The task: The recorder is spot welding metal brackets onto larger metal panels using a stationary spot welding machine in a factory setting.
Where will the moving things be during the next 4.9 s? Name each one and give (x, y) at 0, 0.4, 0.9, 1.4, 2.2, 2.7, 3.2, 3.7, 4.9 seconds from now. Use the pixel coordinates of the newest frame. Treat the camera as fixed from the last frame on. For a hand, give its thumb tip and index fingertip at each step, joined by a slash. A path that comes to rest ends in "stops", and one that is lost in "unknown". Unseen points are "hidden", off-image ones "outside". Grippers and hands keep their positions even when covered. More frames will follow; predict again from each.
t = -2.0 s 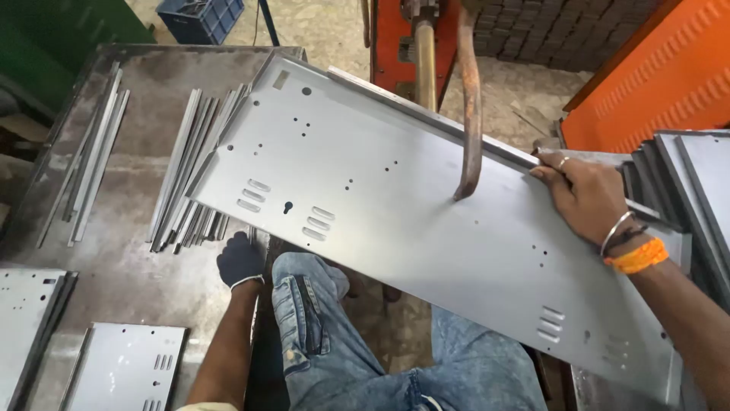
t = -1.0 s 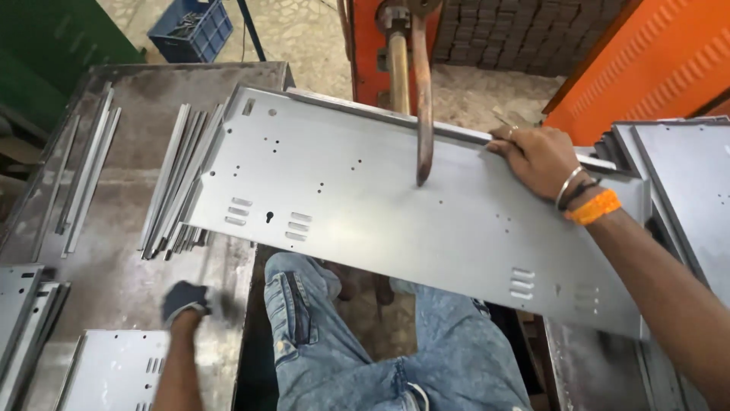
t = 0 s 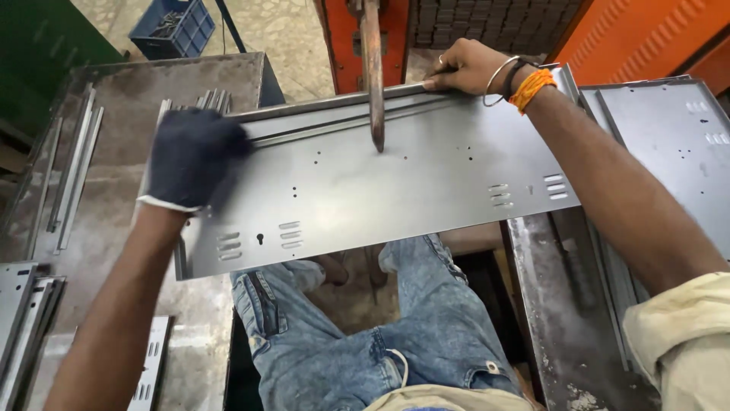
grey louvered metal panel: (386, 177) (393, 172) (369, 167) (369, 168) (377, 171) (382, 212) (425, 210) (453, 216) (448, 207)
long metal guide bar: (394, 92) (404, 92) (386, 97) (379, 97) (385, 96) (389, 130) (427, 129) (450, 140) (449, 128)
thin metal bracket strip: (348, 123) (405, 105) (387, 104) (380, 103) (385, 103) (389, 137) (427, 136) (449, 146) (448, 135)
left hand: (252, 146)/(241, 144) (286, 117)/(268, 117) (220, 111)/(220, 105) (223, 118)/(223, 108) (232, 123)/(235, 114) (237, 157)/(235, 153) (288, 148)/(288, 137) (313, 146)/(313, 140) (319, 147)/(307, 137)
right hand: (426, 87)/(430, 81) (432, 92)/(429, 81) (439, 97)/(435, 88) (428, 94)/(438, 93) (420, 96)/(438, 96) (424, 131)/(442, 129) (450, 136)/(466, 131) (473, 147)/(482, 142) (467, 138)/(483, 122)

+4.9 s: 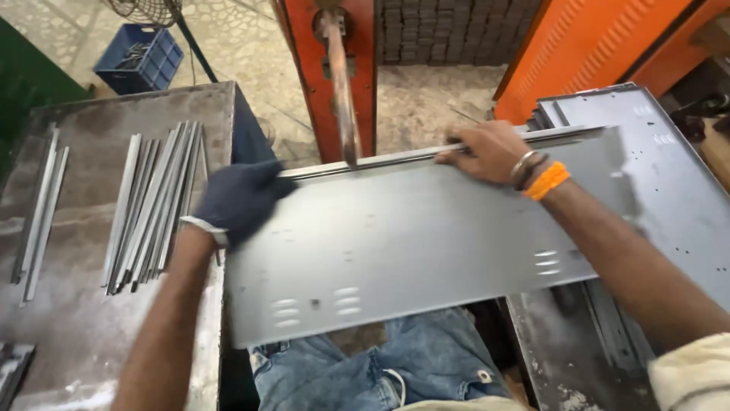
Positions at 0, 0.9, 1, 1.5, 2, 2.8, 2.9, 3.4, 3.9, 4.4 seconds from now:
grey louvered metal panel: (428, 234) (306, 269) (310, 269) (241, 283) (222, 277) (308, 327) (309, 323) outside (138, 341) (138, 341)
long metal guide bar: (422, 153) (301, 180) (304, 183) (240, 190) (220, 198) (331, 242) (340, 241) (381, 240) (363, 266) (631, 232)
thin metal bracket strip: (422, 160) (300, 187) (304, 189) (239, 197) (219, 205) (304, 259) (305, 260) hidden hidden hidden
left hand: (296, 184)/(284, 174) (339, 186)/(317, 186) (340, 184)/(315, 187) (282, 192)/(270, 183) (260, 200)/(246, 195) (331, 257)/(313, 245) (322, 260)/(307, 247) outside (311, 251)/(325, 257) (503, 242)/(507, 244)
right hand: (441, 160)/(454, 143) (403, 166)/(410, 164) (405, 165)/(404, 158) (402, 167)/(407, 155) (404, 162)/(400, 158) (359, 256)/(357, 218) (366, 238)/(363, 228) (424, 241)/(428, 233) (388, 280)/(396, 272) (597, 220)/(623, 219)

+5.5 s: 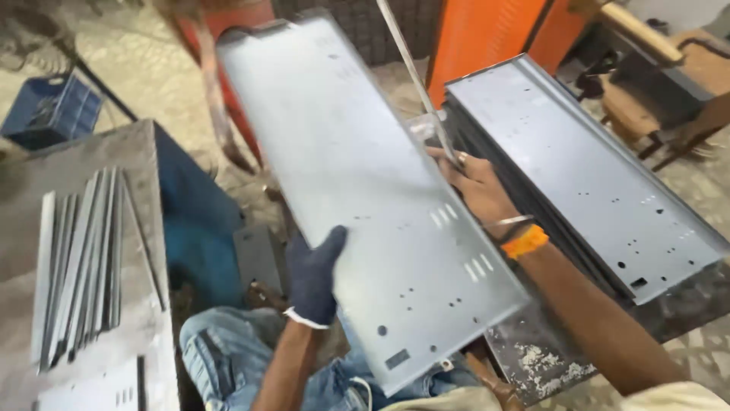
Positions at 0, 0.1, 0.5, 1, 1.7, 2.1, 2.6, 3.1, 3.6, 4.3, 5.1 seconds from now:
grey louvered metal panel: (365, 194) (329, 211) (259, 239) (269, 217) (305, 209) (301, 210) (292, 206) (279, 206) (271, 206) (269, 201) (272, 209)
long metal guide bar: (420, 91) (381, 95) (408, 115) (281, 152) (298, 132) (301, 131) (274, 130) (250, 133) (232, 138) (228, 132) (240, 138)
thin metal bracket strip: (143, 240) (143, 240) (143, 240) (143, 240) (143, 240) (111, 270) (30, 369) outside (184, 149) (181, 140) (194, 144)
left hand: (344, 232)/(344, 218) (305, 248)/(304, 232) (182, 242)/(183, 229) (136, 222)/(110, 169) (89, 260)/(80, 256) (174, 290)/(163, 301) outside outside (119, 202)/(95, 196) (67, 195)/(67, 180) (101, 200)/(100, 190)
right hand: (439, 166)/(428, 156) (400, 169)/(386, 164) (435, 145)/(435, 147) (288, 155)/(293, 143) (302, 134)/(316, 133) (304, 136)/(318, 133) (282, 130)/(290, 124) (257, 130)/(264, 123) (260, 135)/(258, 125) (264, 125)/(259, 121) (267, 131)/(278, 126)

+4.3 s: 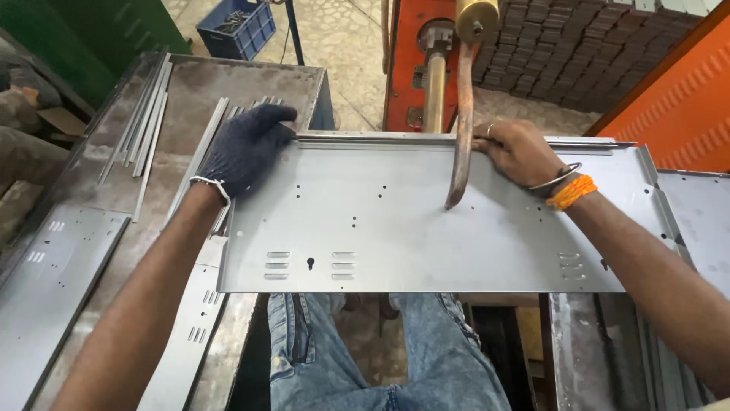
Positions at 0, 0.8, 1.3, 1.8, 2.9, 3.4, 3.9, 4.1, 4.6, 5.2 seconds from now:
grey louvered metal panel: (439, 217) (441, 225) (471, 299) (502, 321) (652, 332) (627, 339) (439, 307) (427, 321) (401, 334) (316, 329)
long metal guide bar: (445, 138) (446, 146) (460, 191) (484, 205) (595, 220) (578, 212) (423, 192) (399, 196) (378, 208) (301, 198)
thin metal bracket strip: (445, 146) (451, 154) (480, 210) (506, 227) (601, 230) (585, 224) (465, 224) (426, 221) (397, 227) (328, 227)
left hand: (288, 135)/(293, 121) (302, 147)/(303, 137) (297, 193)/(299, 183) (328, 199)/(324, 187) (435, 176)/(437, 151) (433, 206)/(424, 177) (287, 190)/(273, 163) (392, 208)/(386, 180) (428, 218)/(413, 208) (347, 214)/(332, 203)
right hand: (476, 144)/(470, 136) (474, 150)/(482, 147) (486, 201)/(503, 205) (500, 215)/(526, 215) (601, 227)/(626, 225) (576, 220)/(603, 221) (512, 209)/(527, 210) (487, 208)/(501, 209) (475, 216)/(489, 218) (482, 208)/(485, 211)

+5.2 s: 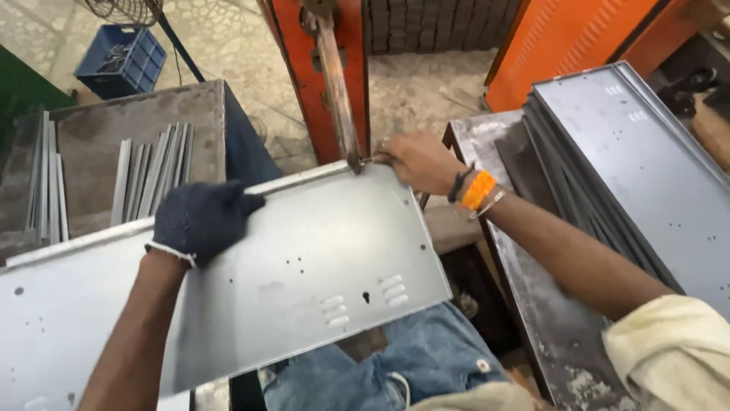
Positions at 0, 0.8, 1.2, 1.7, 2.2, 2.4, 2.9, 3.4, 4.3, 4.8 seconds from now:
grey louvered metal panel: (217, 297) (326, 322) (329, 335) (310, 330) outside outside (137, 366) stops
grey louvered metal panel: (641, 177) (641, 177) (641, 177) (641, 177) (641, 177) (641, 177) (641, 177) (641, 177) (540, 184) (397, 221)
long metal guide bar: (211, 203) (340, 240) (354, 251) (363, 240) (388, 242) (347, 261) (442, 276) (660, 274) (589, 113) (443, 101)
thin metal bracket strip: (211, 210) (322, 252) (321, 267) (303, 264) hidden hidden hidden hidden hidden hidden
left hand: (260, 204)/(246, 200) (340, 256)/(322, 252) (351, 272)/(331, 255) (327, 268)/(311, 255) (95, 383)/(92, 392) outside (408, 259)/(420, 265) (506, 261)/(509, 261) (454, 235)/(455, 208) (322, 270)/(321, 240)
right hand: (383, 161)/(390, 164) (436, 200)/(430, 185) (403, 243)/(397, 228) (403, 237)/(422, 227) (425, 246)/(432, 242) (376, 265)/(393, 260) (444, 290)/(454, 278) (617, 223)/(628, 217) (565, 180)/(549, 181) (492, 160)/(487, 163)

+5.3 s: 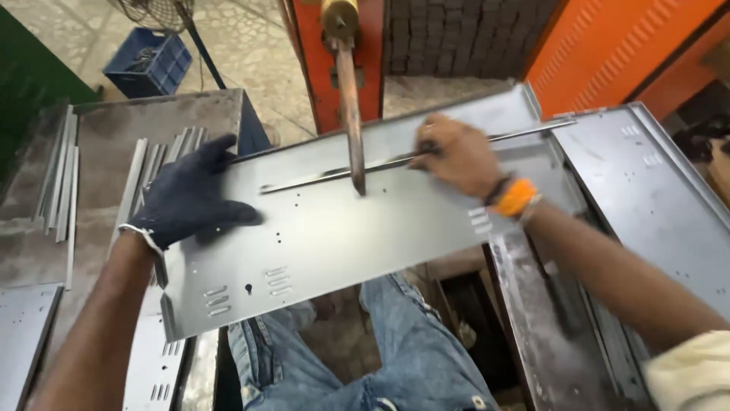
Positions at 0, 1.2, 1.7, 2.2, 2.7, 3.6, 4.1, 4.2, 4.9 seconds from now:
grey louvered metal panel: (365, 217) (379, 212) (381, 213) (384, 215) (384, 213) (365, 213) (366, 212) (364, 209) (367, 204)
long metal guide bar: (416, 156) (400, 134) (396, 129) (401, 128) (398, 128) (354, 134) (350, 132) stops
thin metal bracket strip: hidden (196, 227) (194, 268) (208, 261) (202, 260) (276, 197) (340, 142) (342, 142) (352, 137)
left hand: (258, 222)/(228, 145) (200, 254)/(188, 259) (195, 269)/(200, 276) (210, 271)/(198, 275) (202, 277)/(190, 279) unknown
right hand: (416, 162)/(423, 154) (407, 142)/(413, 134) (405, 136)/(407, 129) (404, 134)/(408, 128) (403, 133)/(409, 126) (373, 130)/(377, 126) (373, 131)/(374, 124) (374, 134)/(376, 124) (363, 134)/(376, 126)

